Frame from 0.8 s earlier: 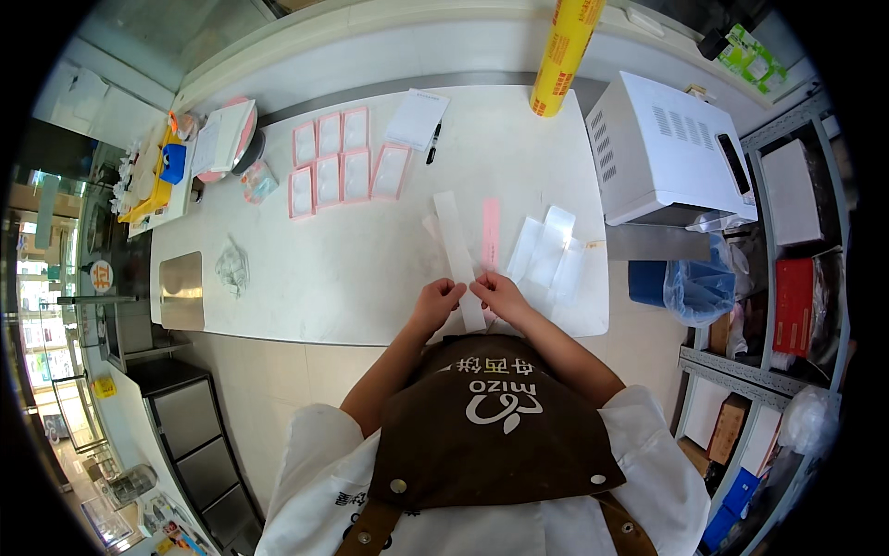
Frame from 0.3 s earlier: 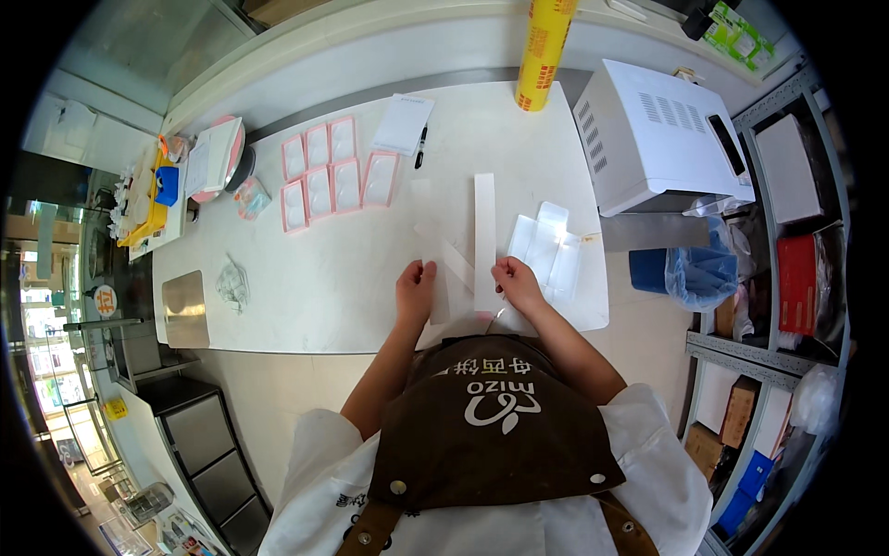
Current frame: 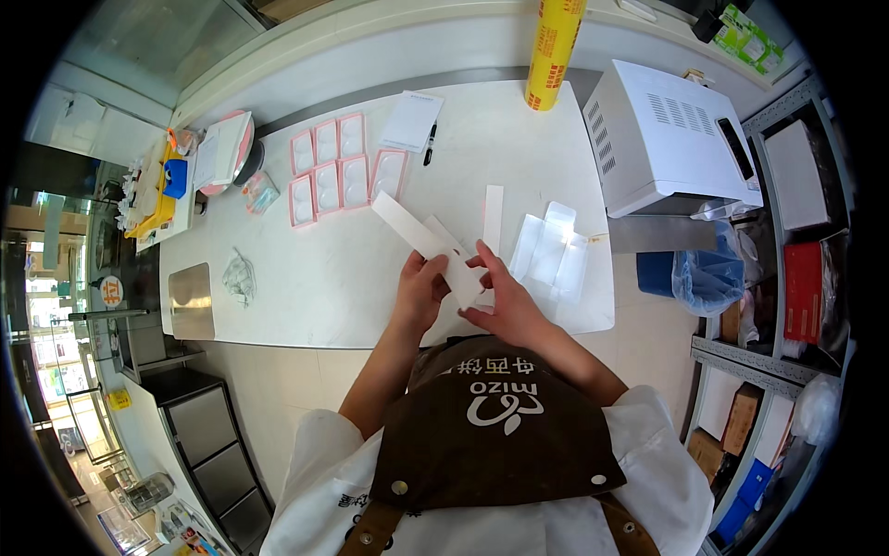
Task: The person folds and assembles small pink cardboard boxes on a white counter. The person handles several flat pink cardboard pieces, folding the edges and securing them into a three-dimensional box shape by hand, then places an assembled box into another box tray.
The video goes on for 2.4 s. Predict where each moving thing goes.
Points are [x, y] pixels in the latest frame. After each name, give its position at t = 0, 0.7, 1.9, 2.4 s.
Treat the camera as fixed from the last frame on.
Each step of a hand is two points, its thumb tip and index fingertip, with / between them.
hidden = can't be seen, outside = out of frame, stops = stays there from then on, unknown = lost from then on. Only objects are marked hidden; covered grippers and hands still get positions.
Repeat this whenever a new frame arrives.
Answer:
pink and white cardboard strip: [433, 253] [468, 288] [477, 280] [475, 293]
left hand: [439, 257]/[443, 245] [431, 266]/[428, 253] [454, 283]/[467, 260] [450, 283]/[462, 265]
right hand: [471, 302]/[475, 249] [484, 302]/[490, 308] [491, 296]/[490, 309] [489, 301]/[480, 311]

